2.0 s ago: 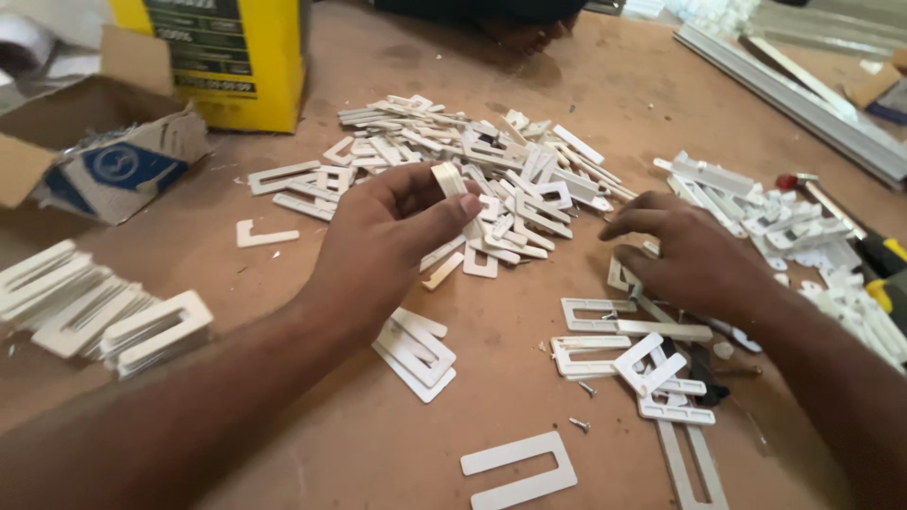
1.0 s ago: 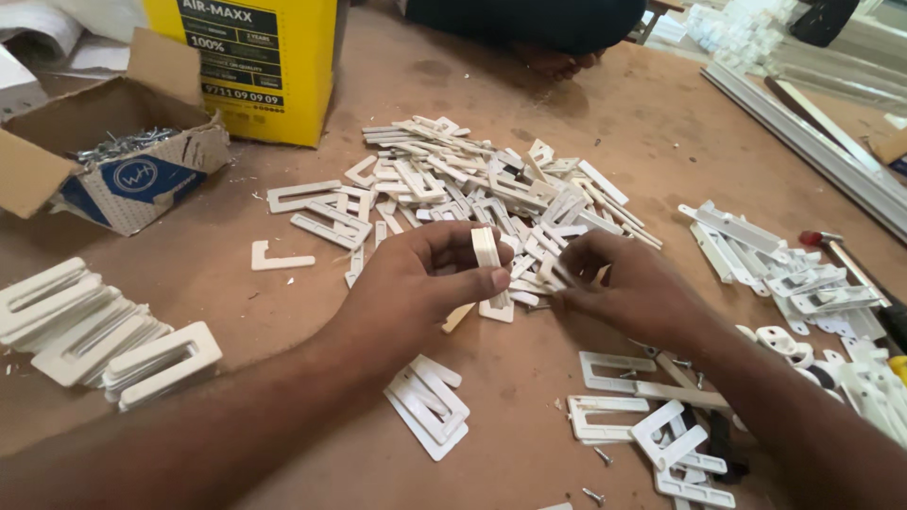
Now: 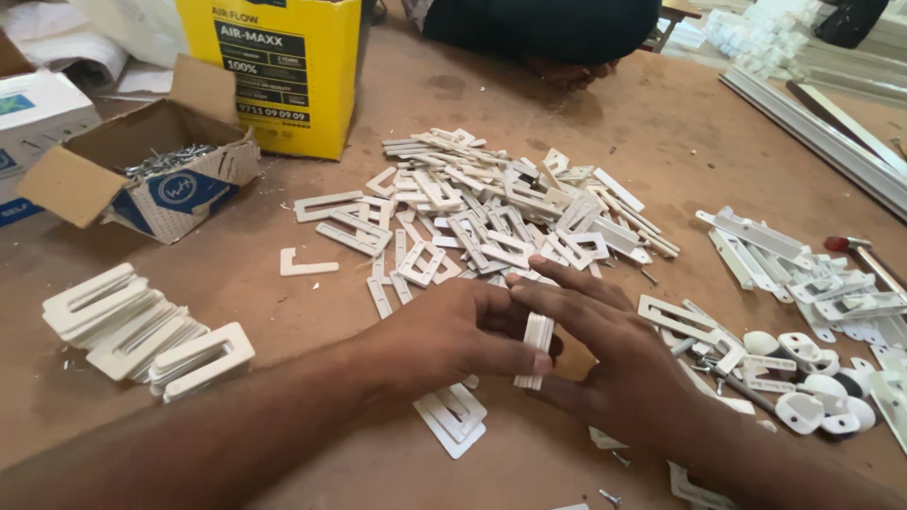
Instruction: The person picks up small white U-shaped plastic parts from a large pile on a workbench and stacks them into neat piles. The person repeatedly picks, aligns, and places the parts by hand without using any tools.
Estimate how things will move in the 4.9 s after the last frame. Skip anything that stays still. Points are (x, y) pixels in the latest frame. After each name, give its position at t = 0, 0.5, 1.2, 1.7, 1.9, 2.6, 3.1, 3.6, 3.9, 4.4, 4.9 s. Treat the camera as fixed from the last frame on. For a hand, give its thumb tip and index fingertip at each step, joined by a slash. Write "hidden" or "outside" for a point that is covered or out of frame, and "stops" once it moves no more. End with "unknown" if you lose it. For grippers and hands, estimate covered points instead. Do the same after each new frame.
thick stack of white U-shaped plastic parts: (534, 348) (493, 250) (479, 240) (503, 263) (524, 300) (516, 328) (519, 314) (481, 257) (490, 258) (511, 296) (525, 341)
white U-shaped plastic part: hidden hidden (589, 270) (574, 300) (564, 324) hidden hidden hidden hidden hidden hidden
white U-shaped plastic part: hidden hidden hidden hidden hidden hidden hidden (585, 267) (566, 267) (524, 298) hidden
left hand: (540, 363)/(548, 341) (513, 287)/(505, 258) (502, 271)/(485, 220) (517, 299)/(520, 262) (524, 338)/(538, 292) (523, 342)/(529, 318) (528, 336)/(534, 305) (504, 282)/(504, 265) (511, 286)/(511, 255) (517, 330)/(529, 284) (535, 361)/(537, 328)
right hand: (532, 384)/(517, 288) (578, 293)/(585, 216) (583, 294)/(564, 258) (570, 319)/(561, 282) (547, 344)/(555, 303) (515, 372)/(523, 278) (530, 369)/(543, 257) (580, 292)/(571, 255) (573, 296)/(566, 256) (522, 342)/(529, 274) (519, 396)/(515, 284)

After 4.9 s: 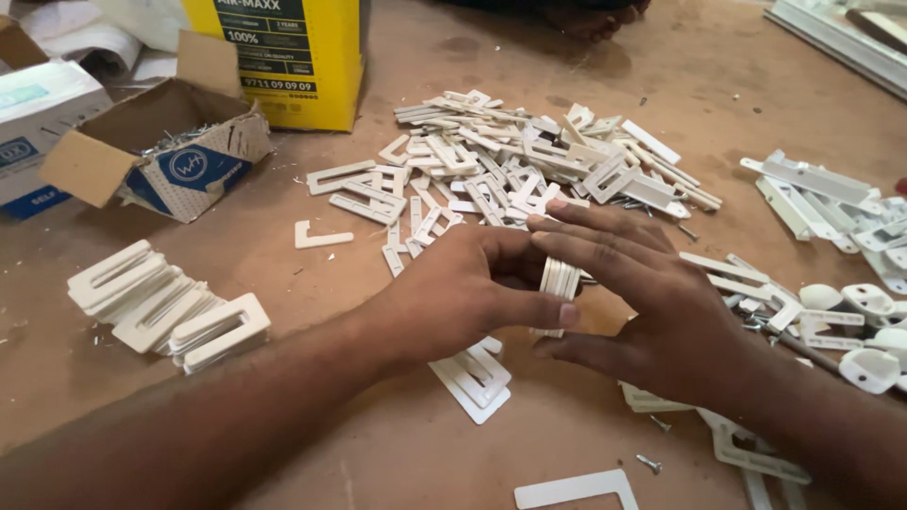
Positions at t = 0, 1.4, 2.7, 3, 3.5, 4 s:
thick stack of white U-shaped plastic parts: (556, 295) (516, 204) (538, 245) (544, 261) (531, 248) (542, 285)
white U-shaped plastic part: hidden (600, 243) (562, 269) (570, 275) (554, 265) hidden
left hand: (568, 314)/(568, 281) (531, 236)/(533, 200) (555, 261)/(560, 238) (560, 270)/(561, 270) (546, 245)/(546, 262) (564, 251)/(576, 289)
right hand: (552, 355)/(541, 230) (609, 257)/(596, 225) (582, 250)/(571, 231) (582, 256)/(583, 244) (550, 315)/(559, 248) (544, 334)/(573, 239)

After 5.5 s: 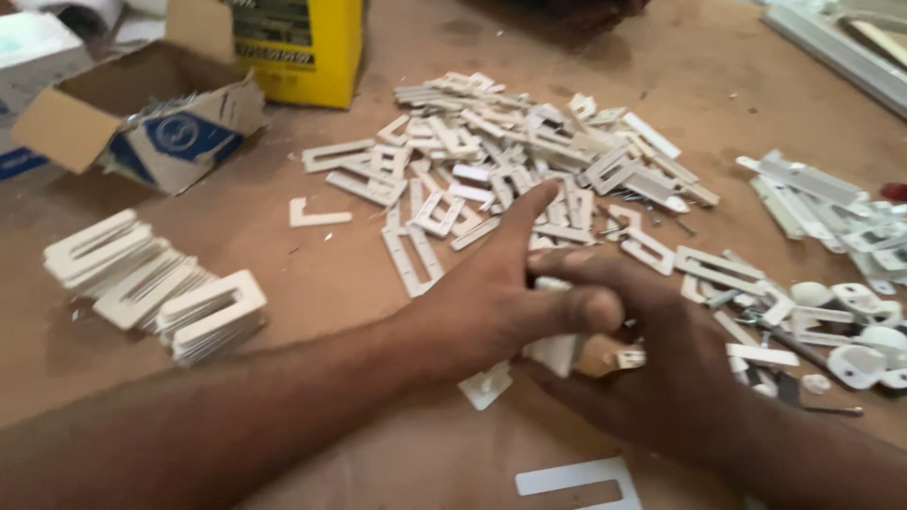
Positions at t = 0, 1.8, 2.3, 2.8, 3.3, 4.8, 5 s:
thick stack of white U-shaped plastic parts: (553, 326) (230, 77) (21, 241) (71, 221) (46, 226) stops
left hand: (600, 305)/(546, 186) (289, 150)/(225, 23) (52, 275)/(40, 216) (87, 249)/(125, 199) outside (615, 373)/(601, 347) (643, 415)/(654, 369)

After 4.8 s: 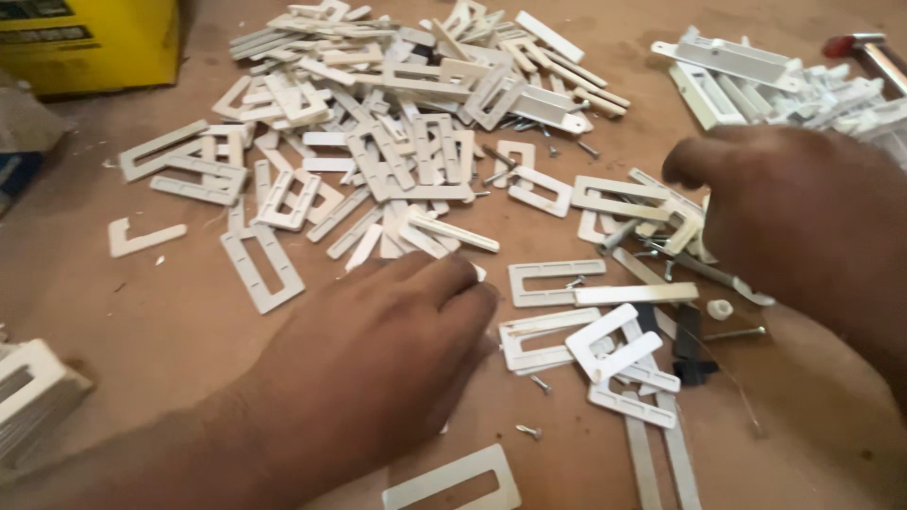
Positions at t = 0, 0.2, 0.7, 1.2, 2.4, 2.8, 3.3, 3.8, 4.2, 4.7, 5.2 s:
thin stack of long white U-shaped plastic parts: hidden hidden (517, 335) (509, 324) (427, 211) (407, 216) (424, 276) (468, 290) (461, 312) (454, 320) (457, 318)
white U-shaped plastic part: hidden hidden hidden hidden (372, 400) (429, 357) (502, 288) (498, 288) hidden hidden hidden
left hand: (485, 357)/(473, 328) (514, 397)/(525, 345) (471, 376)/(481, 331) (467, 368)/(473, 297) (434, 213)/(410, 151) (425, 202)/(402, 143) (451, 296)/(466, 232) (472, 333)/(473, 246) (459, 320)/(484, 211) (460, 285)/(486, 223) (462, 287)/(480, 226)
right hand: (715, 205)/(672, 180) (644, 280)/(622, 244) (635, 248)/(647, 203) (544, 346)/(519, 273) (569, 262)/(579, 206) (495, 395)/(466, 357) (539, 313)/(535, 231) (499, 310)/(523, 228) (517, 296)/(523, 233) (473, 357)/(467, 235) (510, 323)/(506, 210)

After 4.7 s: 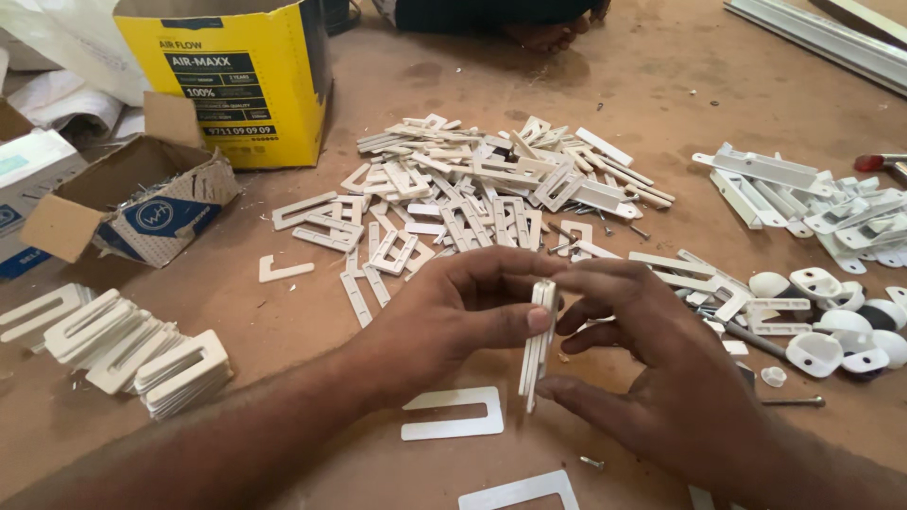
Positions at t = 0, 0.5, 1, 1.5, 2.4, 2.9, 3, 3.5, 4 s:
thin stack of long white U-shaped plastic parts: (537, 344) (537, 348) (521, 306) (547, 325) (460, 340) outside outside (4, 322) (4, 322)
cream broken U-shaped plastic part: hidden (583, 313) (558, 359) hidden hidden (561, 351) (561, 351) (561, 351) (606, 368)
left hand: (542, 319)/(561, 276) (541, 324)/(555, 280) (512, 280)/(525, 243) (534, 308)/(545, 259) (432, 414)/(450, 385) outside outside (236, 412)/(235, 365) (445, 441)/(442, 401)
right hand: (547, 388)/(549, 278) (579, 364)/(581, 263) (561, 397)/(568, 282) (557, 382)/(561, 295) unknown

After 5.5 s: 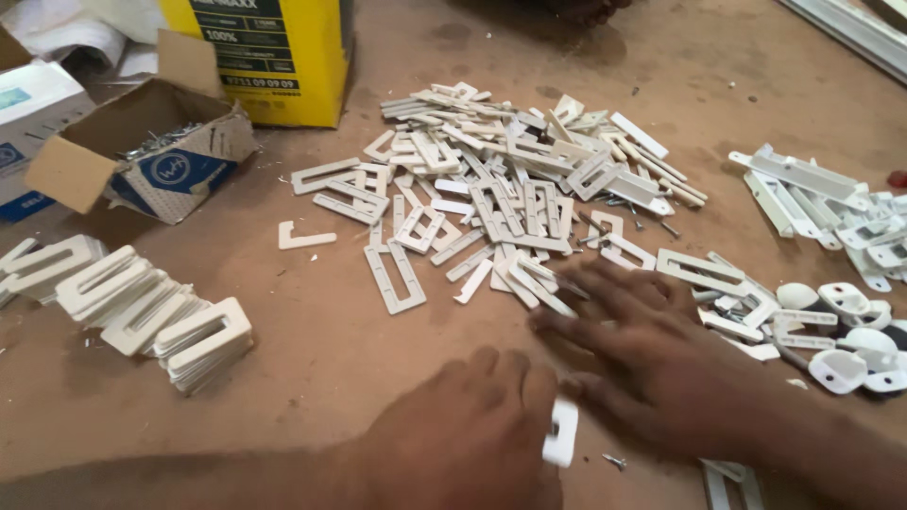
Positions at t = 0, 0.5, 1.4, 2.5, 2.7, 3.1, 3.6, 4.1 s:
small stack of white U-shaped plastic parts: hidden (385, 158) (412, 236) (419, 265) (412, 280) (456, 227) (476, 284) (476, 284)
white ribbed U-shaped plastic part: hidden hidden (541, 235) (575, 274) (608, 238) (626, 214) (540, 287) (491, 285)
left hand: (532, 454)/(519, 407) (396, 199)/(427, 149) (389, 157)/(453, 154) (390, 292)/(440, 257) (375, 299)/(424, 270) (473, 262)/(477, 229) (528, 349)/(535, 261) (530, 322)/(531, 261)
right hand: (578, 370)/(560, 313) (601, 345)/(590, 297) (548, 273)/(561, 234) (570, 274)/(578, 231) (623, 247)/(621, 230) (659, 196)/(656, 198) (566, 289)/(555, 287) (476, 395)/(509, 243)

